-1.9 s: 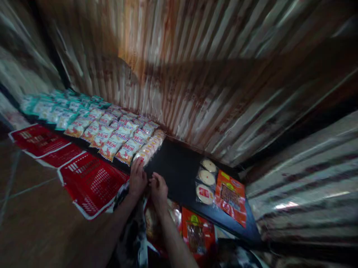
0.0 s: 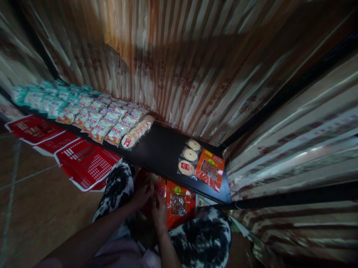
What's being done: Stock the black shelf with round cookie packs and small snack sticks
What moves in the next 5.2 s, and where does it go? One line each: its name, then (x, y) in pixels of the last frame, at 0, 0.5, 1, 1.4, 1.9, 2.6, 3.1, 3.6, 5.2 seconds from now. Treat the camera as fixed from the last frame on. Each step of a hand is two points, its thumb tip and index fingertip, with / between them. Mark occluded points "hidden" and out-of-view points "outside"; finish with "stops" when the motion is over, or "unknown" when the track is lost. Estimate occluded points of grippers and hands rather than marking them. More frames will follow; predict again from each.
round cookie pack with red label: (152, 184) (153, 185) (149, 191) (149, 192) (149, 190) (154, 192) (155, 191) (150, 189) (164, 174)
left hand: (152, 190)/(153, 190) (153, 188)/(153, 189) (148, 183)/(151, 187) (149, 184)/(151, 188) (146, 182)/(148, 184) (150, 186)/(150, 186) (152, 193)/(149, 183) (151, 195)/(149, 185) (167, 178)/(168, 171)
right hand: (155, 198)/(153, 191) (152, 203)/(148, 193) (155, 200)/(151, 193) (156, 197)/(156, 192) (154, 198)/(155, 192) (158, 199)/(158, 194) (158, 201)/(158, 198) (150, 203)/(152, 197) (163, 194)/(166, 184)

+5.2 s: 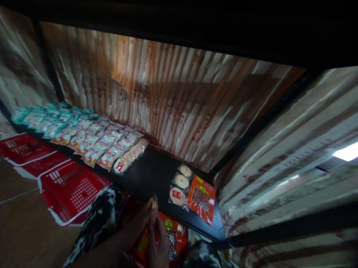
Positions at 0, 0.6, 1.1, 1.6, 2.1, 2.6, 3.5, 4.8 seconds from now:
round cookie pack with red label: (154, 204) (157, 195) (155, 178) (156, 167) (158, 158) (156, 154) (154, 149) (153, 148)
left hand: (156, 209)/(157, 200) (153, 197)/(155, 187) (150, 177)/(153, 171) unknown
right hand: (151, 228)/(155, 216) (162, 203)/(163, 198) (159, 184)/(158, 181) (158, 171)/(157, 171) (160, 163)/(158, 163) (159, 158)/(158, 157) (158, 152)/(157, 151) (157, 151)/(157, 151)

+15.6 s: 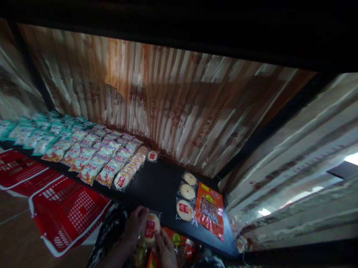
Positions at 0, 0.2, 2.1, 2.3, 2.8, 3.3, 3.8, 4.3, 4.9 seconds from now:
round cookie pack with red label: (151, 228) (151, 227) (158, 250) (155, 237) (154, 219) (153, 201) (151, 192) (151, 187) (151, 183)
left hand: (148, 208)/(148, 214) (150, 209)/(149, 214) (153, 234)/(154, 237) (149, 226)/(151, 230) (149, 210)/(151, 211) (148, 194)/(149, 193) (146, 187)/(146, 185) (144, 185)/(145, 183) (144, 182)/(146, 180)
right hand: (157, 230)/(152, 229) (159, 228)/(153, 230) (169, 247)/(163, 241) (162, 244)/(156, 240) (161, 221)/(157, 218) (158, 205)/(156, 203) (155, 196)/(155, 195) (155, 190)/(154, 191) (156, 186)/(155, 187)

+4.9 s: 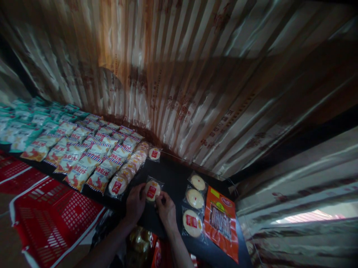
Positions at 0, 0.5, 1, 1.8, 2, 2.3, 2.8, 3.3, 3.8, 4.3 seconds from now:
round cookie pack with red label: (152, 191) (153, 178) (154, 170) (154, 162) (153, 161) stops
left hand: (144, 189)/(146, 186) (147, 186)/(149, 178) (148, 180)/(152, 172) (152, 173)/(155, 165) stops
right hand: (158, 195)/(156, 195) (158, 182)/(157, 181) (158, 174)/(157, 174) (159, 165)/(158, 165) (159, 164)/(158, 163) (159, 164)/(157, 162) (158, 162)/(159, 161) (158, 162)/(158, 160) (158, 163)/(161, 158) (157, 162)/(159, 157)

